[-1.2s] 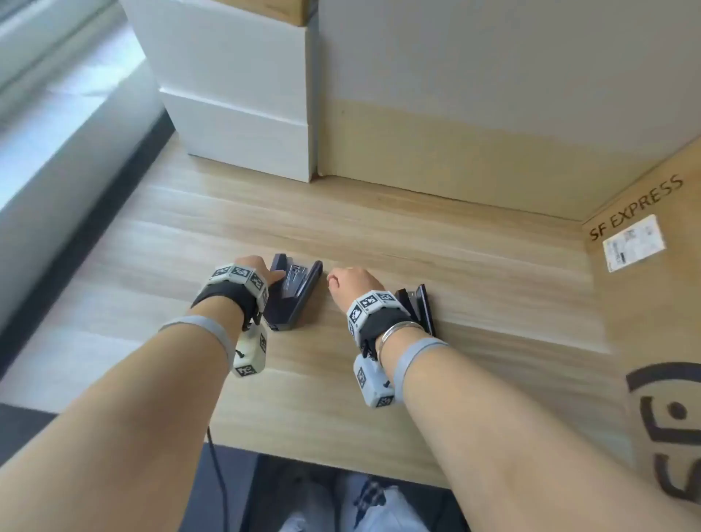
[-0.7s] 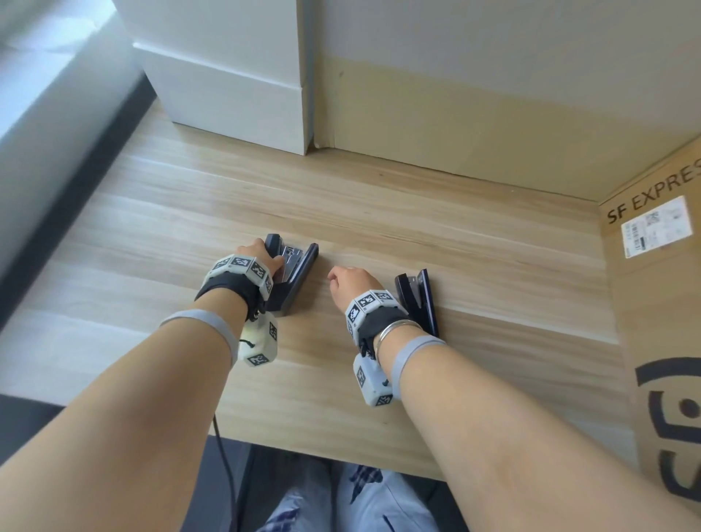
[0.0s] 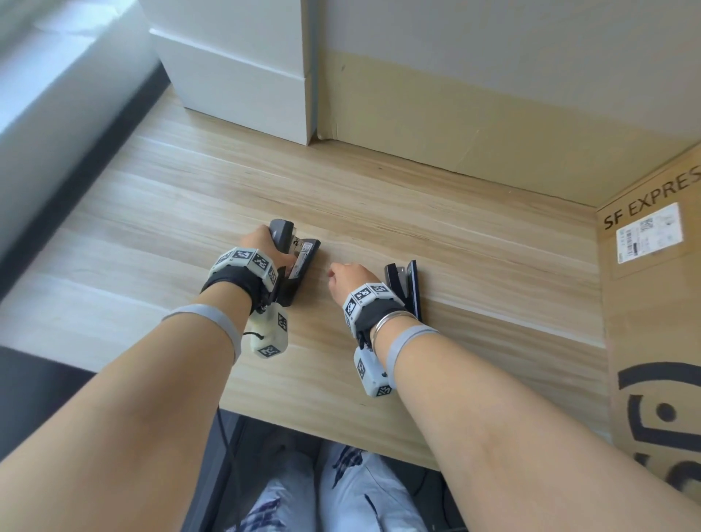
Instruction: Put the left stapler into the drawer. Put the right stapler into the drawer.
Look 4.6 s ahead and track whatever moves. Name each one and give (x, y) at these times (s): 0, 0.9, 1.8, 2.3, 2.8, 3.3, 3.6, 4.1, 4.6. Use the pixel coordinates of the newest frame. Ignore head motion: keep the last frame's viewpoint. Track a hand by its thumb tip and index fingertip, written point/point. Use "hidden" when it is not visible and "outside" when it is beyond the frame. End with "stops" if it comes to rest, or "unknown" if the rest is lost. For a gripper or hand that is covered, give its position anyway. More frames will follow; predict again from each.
large black stapler: (294, 261) (58, 406) (109, 433) (128, 416) (101, 443) stops
small black stapler: (403, 289) (403, 289) (403, 289) (403, 289) (403, 289) (403, 289) (403, 289) (383, 278) (235, 324)
left hand: (297, 259)/(274, 247) (64, 397)/(43, 386) (115, 444)/(98, 438) (134, 431)/(113, 422) (88, 419)/(92, 408) (158, 347)/(157, 344) (214, 308)/(211, 299) (224, 301)/(218, 292) (153, 349)/(152, 342)
right hand: (337, 276)/(329, 275) (221, 343)/(220, 335) (189, 347)/(185, 315) (189, 348)/(186, 315) (191, 350)/(185, 315) (296, 307)/(293, 282) (387, 304)/(389, 276) (382, 291)/(397, 250) (226, 339)/(249, 309)

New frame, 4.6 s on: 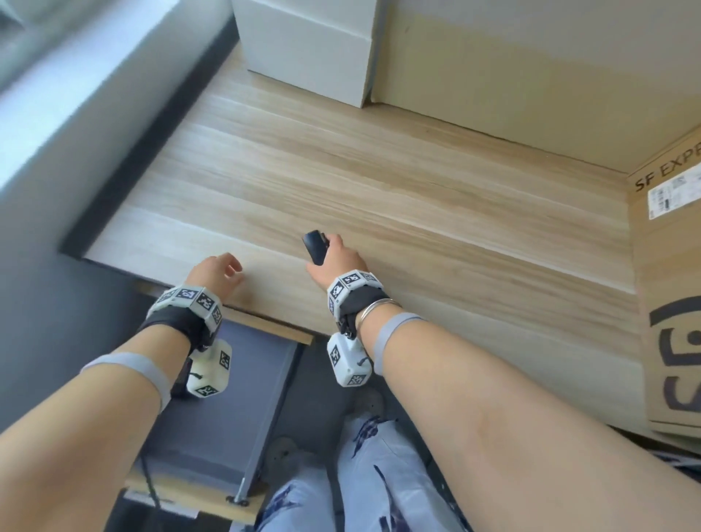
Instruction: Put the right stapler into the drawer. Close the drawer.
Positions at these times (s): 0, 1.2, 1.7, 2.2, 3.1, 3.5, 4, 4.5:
small black stapler: (318, 249) (237, 375) (235, 380) (228, 378) (228, 378) (228, 378) hidden hidden
gray drawer with wooden front: (214, 406) (214, 406) (214, 406) (214, 406) (214, 406) (222, 363) (231, 336) (237, 321)
left hand: (241, 272)/(236, 269) (163, 375)/(170, 371) (165, 384)/(174, 379) (137, 415)/(146, 410) (142, 503)/(141, 499) (176, 410)/(164, 431) (210, 344)/(197, 362) (237, 311)/(227, 324)
right hand: (310, 262)/(325, 241) (229, 369)/(253, 351) (234, 365)/(253, 352) (222, 323)/(221, 332) (303, 271)/(294, 246) stops

